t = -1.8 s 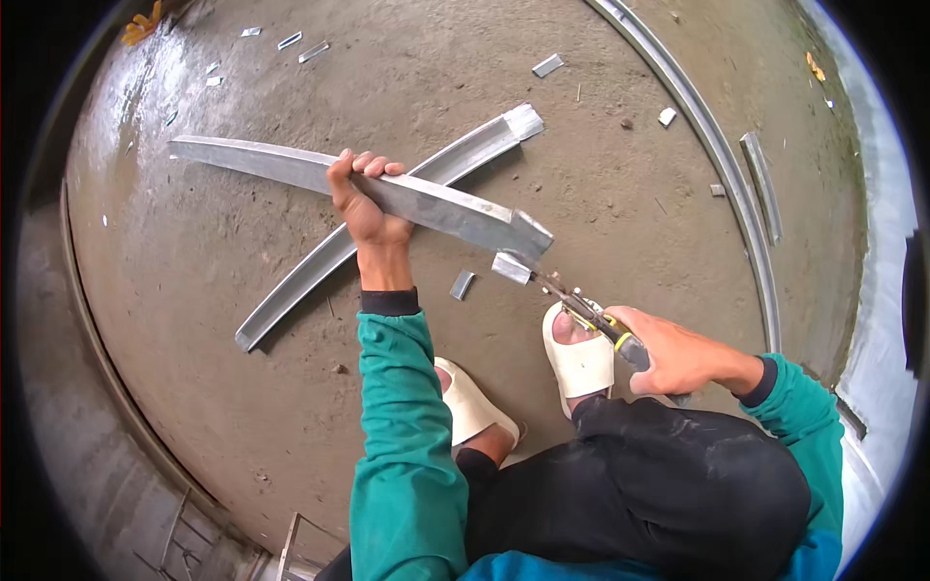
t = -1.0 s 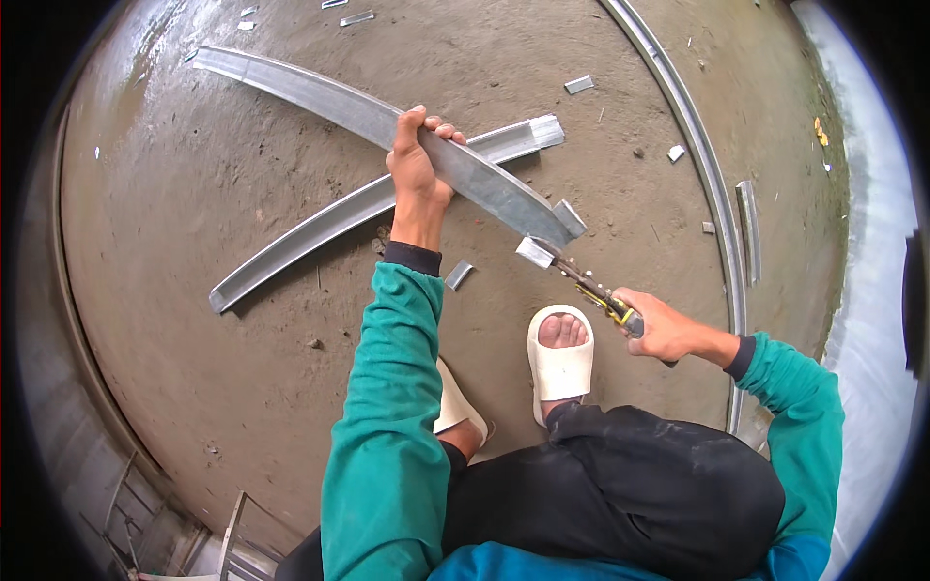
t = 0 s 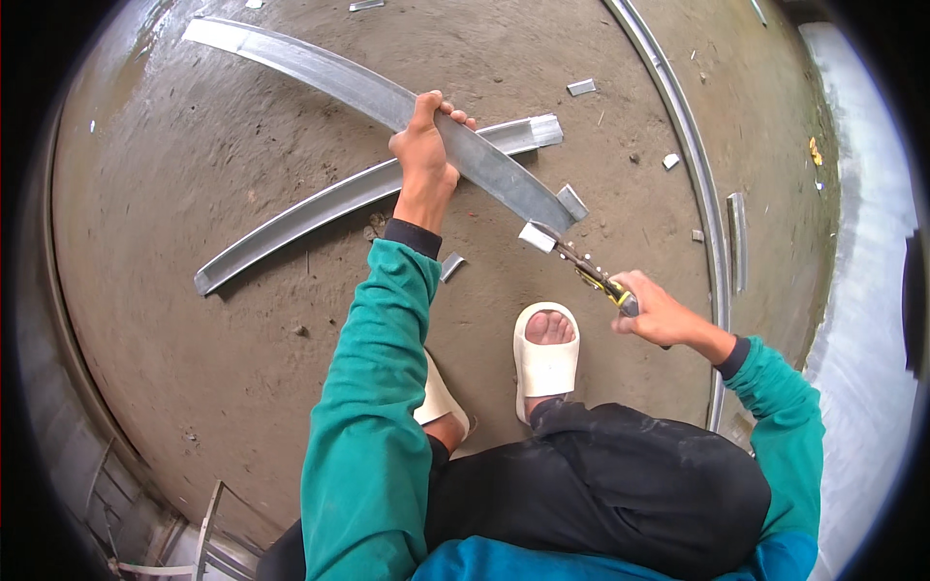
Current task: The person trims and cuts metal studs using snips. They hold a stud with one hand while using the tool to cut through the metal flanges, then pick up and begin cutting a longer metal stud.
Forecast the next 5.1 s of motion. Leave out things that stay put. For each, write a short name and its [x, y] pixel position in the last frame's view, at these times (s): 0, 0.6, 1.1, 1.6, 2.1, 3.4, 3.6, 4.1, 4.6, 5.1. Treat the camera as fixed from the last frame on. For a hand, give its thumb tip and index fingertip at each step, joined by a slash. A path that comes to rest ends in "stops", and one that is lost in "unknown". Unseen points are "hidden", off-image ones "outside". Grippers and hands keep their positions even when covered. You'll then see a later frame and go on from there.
short metal stud with notched end: [407, 113] [398, 115] [402, 115] [408, 120] [417, 119] [418, 108] [416, 114] [371, 107] [392, 139] [431, 169]
yellow-handled tin snips: [594, 276] [607, 274] [612, 273] [606, 285] [606, 289] [613, 268] [621, 270] [646, 297] [659, 305] [659, 305]
left hand: [438, 93]/[438, 105] [431, 91]/[428, 102] [427, 91]/[428, 103] [437, 97]/[436, 111] [447, 97]/[445, 109] [454, 93]/[454, 102] [444, 97]/[445, 107] [363, 70]/[364, 88] [348, 109]/[389, 106] [368, 150]/[410, 139]
right hand: [619, 333]/[612, 298] [632, 324]/[621, 315] [642, 295]/[633, 268] [644, 342]/[627, 324] [641, 346]/[625, 327] [654, 322]/[634, 311] [669, 324]/[640, 311] [690, 346]/[687, 343] [608, 284]/[627, 241] [622, 158]/[603, 167]

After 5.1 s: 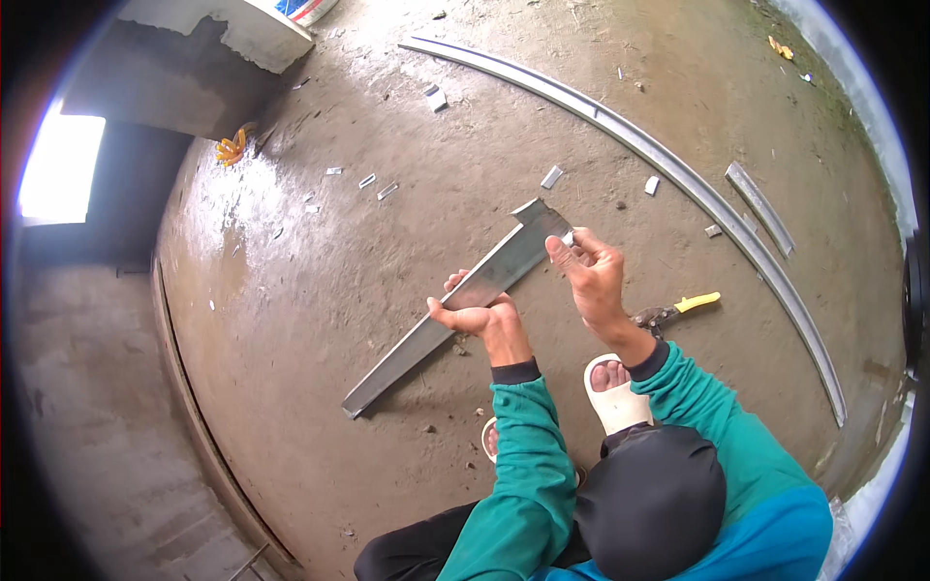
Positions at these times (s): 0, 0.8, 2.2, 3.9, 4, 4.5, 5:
short metal stud with notched end: [468, 298] [486, 262] [476, 304] [487, 302] [490, 301] [486, 303] [490, 278]
yellow-handled tin snips: [666, 315] [666, 315] [666, 315] [511, 264] [513, 264] [512, 262] [618, 294]
left hand: [425, 301]/[448, 285] [508, 227]/[496, 261] [477, 222]/[471, 248] [486, 226]/[477, 254] [490, 227]/[479, 255] [468, 219]/[465, 245] [509, 223]/[489, 235]
right hand: [550, 242]/[553, 250] [555, 221]/[528, 212] [666, 369]/[691, 311] [504, 315]/[521, 269] [503, 314]/[522, 270] [512, 314]/[528, 263] [630, 357]/[621, 313]

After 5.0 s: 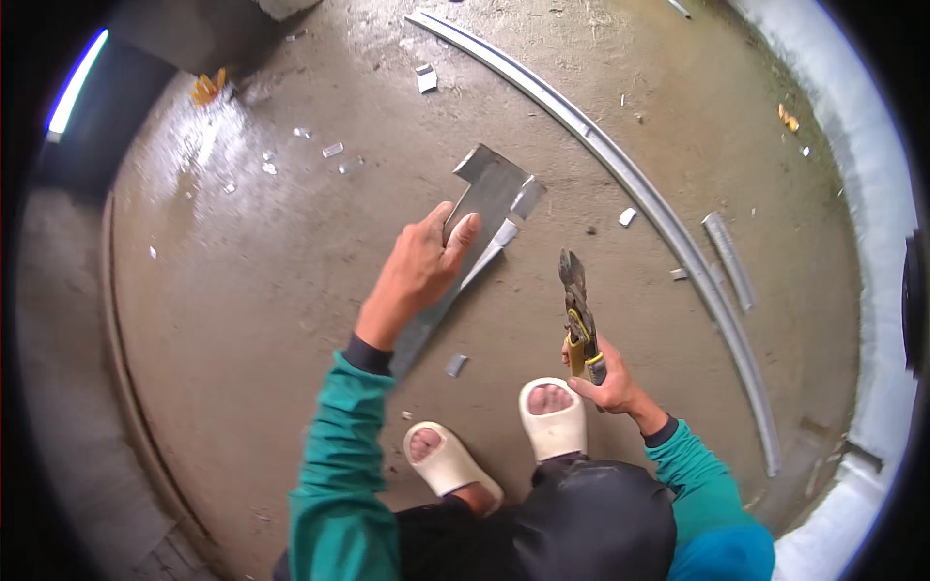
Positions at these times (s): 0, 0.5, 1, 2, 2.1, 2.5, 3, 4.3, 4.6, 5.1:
short metal stud with notched end: [443, 276] [400, 282] [417, 289] [425, 292] [424, 290] [422, 289] stops
yellow-handled tin snips: [580, 320] [614, 365] [589, 371] [589, 376] [591, 375] [590, 369] [589, 365] [597, 346] stops
left hand: [478, 220]/[451, 228] [502, 288]/[469, 294] [511, 302]/[472, 306] [521, 312]/[479, 314] [522, 313]/[481, 313] [523, 310]/[482, 312] [523, 310]/[481, 310] [522, 297]/[482, 300] stops
right hand: [575, 383]/[573, 337] [662, 409]/[626, 367] [645, 409]/[604, 369] [639, 406]/[606, 389] [641, 407]/[610, 391] [641, 403]/[613, 388] [636, 398]/[612, 383] [641, 375]/[613, 366] [641, 375]/[613, 367] [646, 370]/[614, 363]

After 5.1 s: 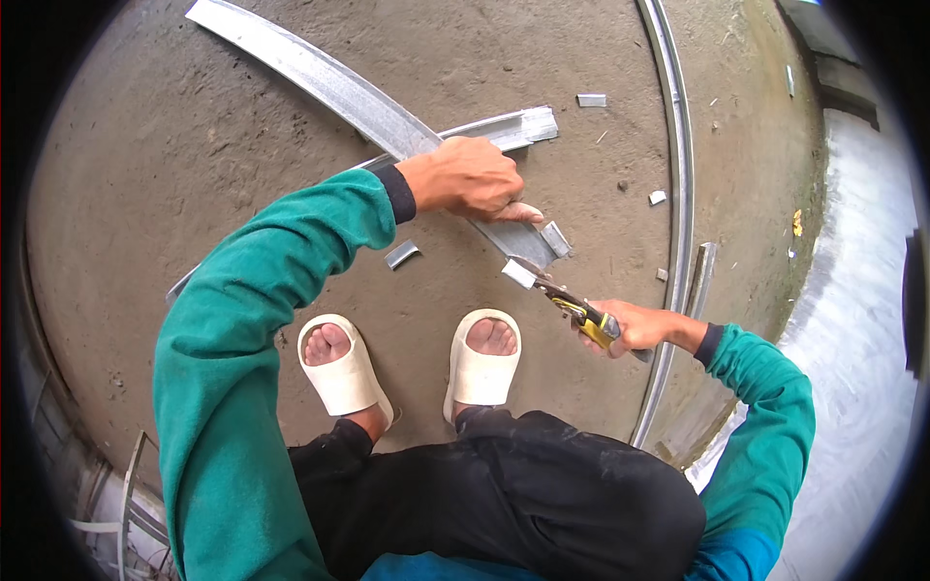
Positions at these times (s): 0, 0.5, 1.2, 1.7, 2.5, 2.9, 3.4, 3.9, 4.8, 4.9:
short metal stud with notched end: [403, 134] [407, 132] [384, 123] [373, 141] [375, 157] [376, 164] [379, 178] stops
yellow-handled tin snips: [581, 309] [583, 309] [604, 309] [580, 303] [564, 314] [560, 327] stops
left hand: [535, 223]/[477, 195] [537, 220]/[481, 194] [518, 172]/[469, 168] [500, 187]/[453, 184] [362, 137]/[317, 147] [420, 160]/[422, 161] [418, 167]/[418, 172] [419, 169]/[420, 172] [419, 173]/[424, 178] unknown
right hand: [612, 359]/[579, 334] [610, 355]/[590, 334] [611, 371]/[614, 327] [598, 353]/[602, 310] [575, 373]/[572, 340] [572, 395]/[563, 344] [583, 395]/[576, 332] [584, 389]/[577, 325] [582, 390]/[569, 332] [580, 390]/[569, 333]

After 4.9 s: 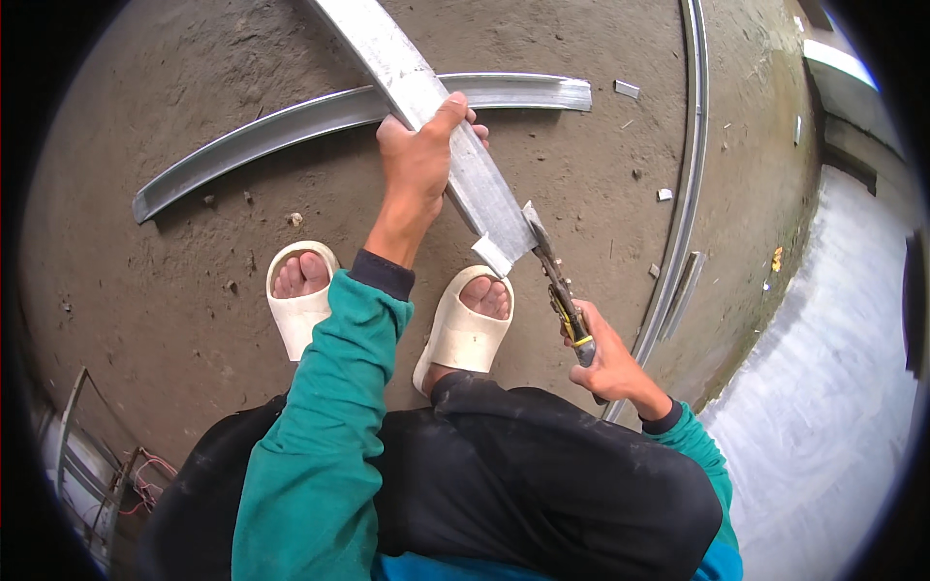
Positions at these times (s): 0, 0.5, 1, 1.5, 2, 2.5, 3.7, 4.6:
right hand: [572, 367]/[567, 306] [578, 370]/[564, 306] [589, 376]/[582, 307] [592, 383]/[587, 316] [587, 370]/[581, 313] [582, 363]/[574, 313] [572, 362]/[570, 338] [570, 353]/[563, 323]

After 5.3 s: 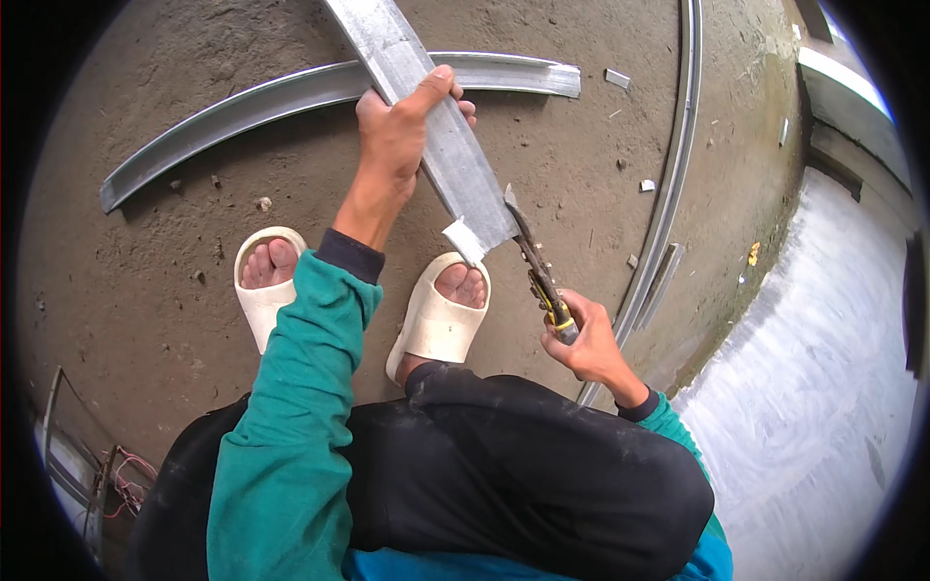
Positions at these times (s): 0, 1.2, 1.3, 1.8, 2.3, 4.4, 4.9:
short metal stud with notched end: [405, 73] [407, 74] [407, 74] [401, 74] [404, 75] [384, 57] [406, 28]
yellow-handled tin snips: [543, 280] [542, 273] [542, 274] [534, 271] [533, 273] [579, 266] [579, 266]
left hand: [453, 71]/[452, 82] [451, 75]/[447, 82] [452, 76]/[448, 83] [446, 79]/[451, 96] [446, 82]/[450, 95] [427, 59]/[416, 73] [436, 22]/[435, 50]
right hand: [548, 338]/[542, 304] [539, 323]/[546, 285] [539, 324]/[547, 283] [538, 317]/[543, 288] [535, 318]/[544, 290] [536, 215]/[528, 211] [510, 302]/[562, 252]

